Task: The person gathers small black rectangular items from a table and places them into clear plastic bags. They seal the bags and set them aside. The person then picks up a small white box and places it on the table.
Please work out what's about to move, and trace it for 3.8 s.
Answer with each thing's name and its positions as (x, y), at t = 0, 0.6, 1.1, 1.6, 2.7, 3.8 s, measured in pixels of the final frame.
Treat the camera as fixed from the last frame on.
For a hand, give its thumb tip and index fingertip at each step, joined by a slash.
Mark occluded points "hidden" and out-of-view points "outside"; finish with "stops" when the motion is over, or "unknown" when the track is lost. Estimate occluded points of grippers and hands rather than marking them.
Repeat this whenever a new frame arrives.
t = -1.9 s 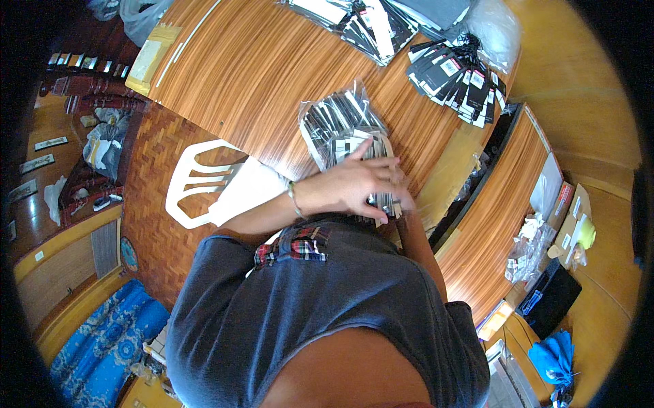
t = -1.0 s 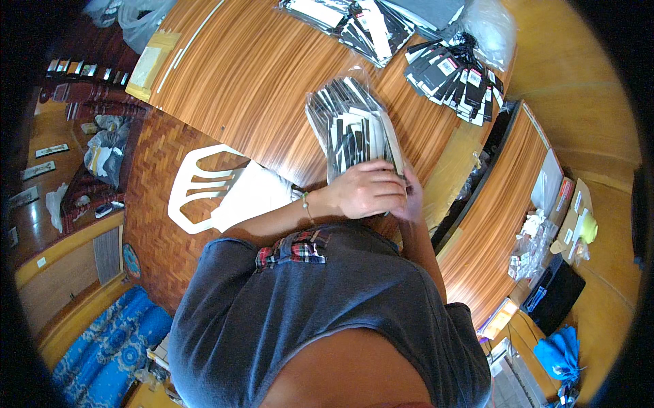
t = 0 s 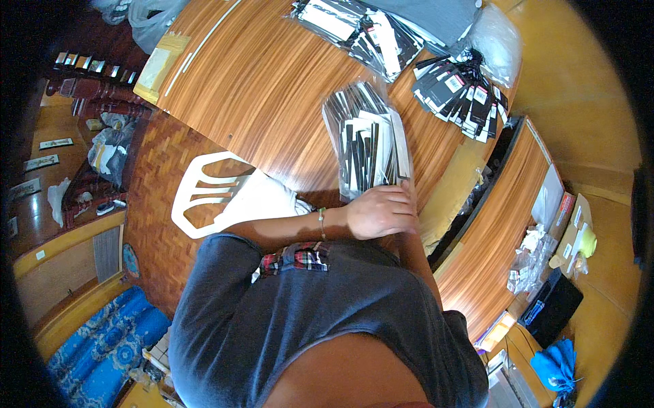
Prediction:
clear plastic bag filled with black tags: (368, 141) (367, 141) (378, 145) (382, 139) (378, 134) (386, 74)
left hand: (403, 231)/(414, 226) (407, 229)/(416, 226) (378, 113)/(373, 85) (372, 117)/(372, 114) (406, 213)/(426, 196) outside

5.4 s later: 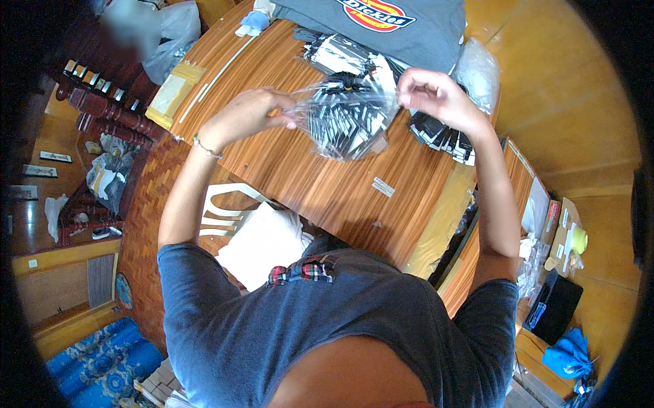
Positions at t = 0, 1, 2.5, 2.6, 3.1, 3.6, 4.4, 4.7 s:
clear plastic bag filled with black tags: (345, 118) (320, 82) (338, 87) (333, 80) (322, 88) (314, 93) stops
left hand: (297, 127)/(293, 109) (276, 23)/(265, 28) (295, 25)/(294, 15) (309, 73)/(292, 51) (312, 117)/(285, 97) stops
right hand: (402, 101)/(405, 97) (358, 47)/(364, 41) (325, 31)/(331, 38) (323, 28)/(328, 35) (365, 57)/(367, 54) (339, 82)/(334, 61) (341, 59)/(350, 62) (344, 68)/(352, 65)

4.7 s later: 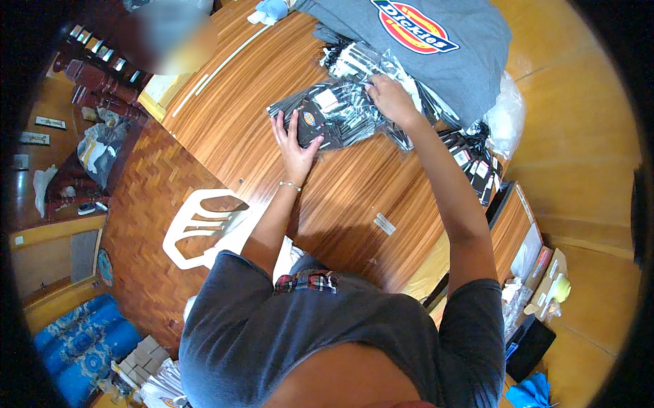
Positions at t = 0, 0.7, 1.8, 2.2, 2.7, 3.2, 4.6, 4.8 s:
clear plastic bag filled with black tags: (329, 113) (310, 121) (319, 110) (314, 105) (312, 105) (312, 101) (320, 100) (295, 73)
left hand: (319, 137)/(293, 112) (264, 103)/(253, 93) (344, 160)/(325, 135) (338, 149)/(337, 146) (338, 140)/(340, 130) (322, 132)/(340, 105) (262, 34)/(281, 29) (242, 11)/(257, 9)
right hand: (365, 86)/(374, 82) (348, 131)/(344, 139) (356, 169)/(362, 149) (337, 158)/(332, 136) (358, 138)/(367, 119) (370, 135)/(378, 128) (379, 35)/(372, 49) (345, 6)/(339, 26)

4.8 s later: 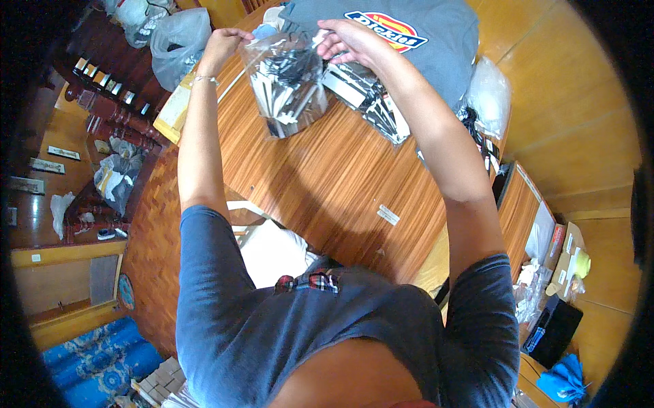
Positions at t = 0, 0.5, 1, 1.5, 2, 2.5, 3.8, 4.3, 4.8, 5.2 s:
clear plastic bag filled with black tags: (287, 86) (308, 55) (288, 72) stops
empty clear plastic bag: hidden hidden hidden hidden hidden hidden (513, 181) (445, 200) (430, 216) (416, 208)
left hand: (237, 39)/(250, 37) (303, 20)/(308, 17) (311, 11)/outside (246, 338)/(263, 360) (241, 345)/(257, 369) (445, 242)/(453, 262) (511, 171)/(510, 164) (457, 179)/(470, 174) (390, 172)/(401, 168) (418, 201)/(415, 200)
right hand: (316, 24)/(316, 41) (339, 6)/(338, 10) (335, 91)/(335, 80) (334, 109)/(335, 98) (439, 172)/(437, 167) (497, 126)/(501, 125) (537, 166)/(532, 167) (464, 186)/(466, 182) (477, 233)/(467, 220) (461, 221)/(470, 216)

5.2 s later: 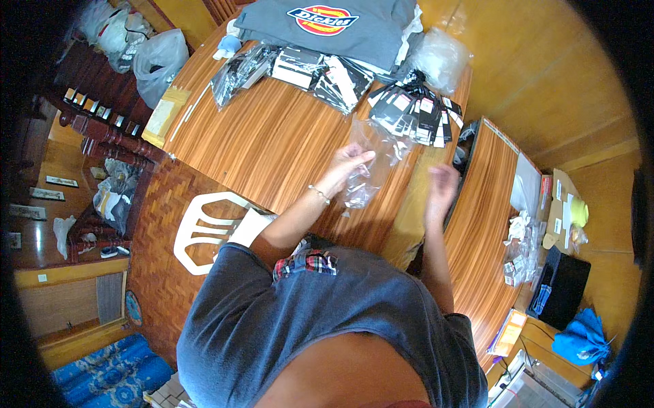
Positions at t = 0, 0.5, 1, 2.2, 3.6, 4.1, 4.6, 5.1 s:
empty clear plastic bag: (370, 163) (389, 163) (380, 164) (385, 160) (388, 151) stops
bundle of black tags tied by strings: (415, 109) (415, 109) (415, 109) (415, 109) (407, 115) (429, 113) (460, 132) (451, 133)
left hand: (370, 156)/(368, 156) (364, 159)/(365, 160) (380, 156)/(377, 145) (353, 157)/(366, 146) (362, 194)/(369, 183) (394, 144)/(399, 136) (482, 134)/(480, 105) (492, 124)/(488, 117)
right hand: (420, 171)/(429, 165) (427, 166)/(422, 162) (397, 168)/(407, 144) (401, 177)/(402, 162) (419, 86)/(425, 77) (452, 93)/(457, 76) (490, 87)/(499, 64) (500, 63)/(499, 42)

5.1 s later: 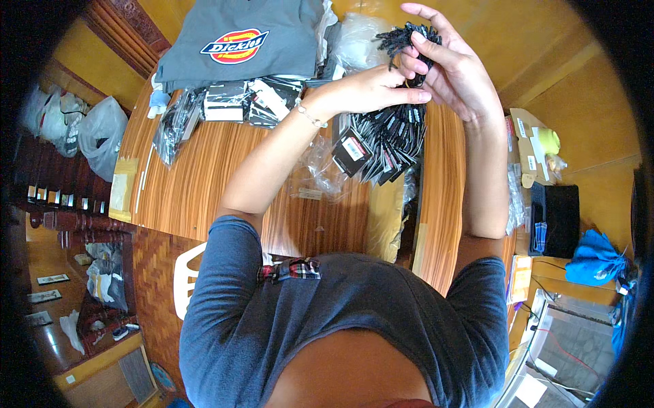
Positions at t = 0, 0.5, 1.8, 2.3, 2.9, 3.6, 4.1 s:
bundle of black tags tied by strings: (386, 126) (391, 133) (418, 172) (418, 152) (395, 186) (393, 149) (401, 161)
left hand: (428, 99)/(424, 91) (440, 72)/(428, 88) (472, 126)/(468, 136) (491, 103)/(481, 116) (482, 137)/(461, 156) (469, 60)/(463, 82) (459, 71)/(457, 90)
right hand: (417, 33)/(409, 9) (478, 114)/(475, 93) (409, 209)/(385, 203) (427, 189)/(457, 162) (418, 177)/(403, 151) (419, 184)/(431, 181) (424, 186)/(431, 179)

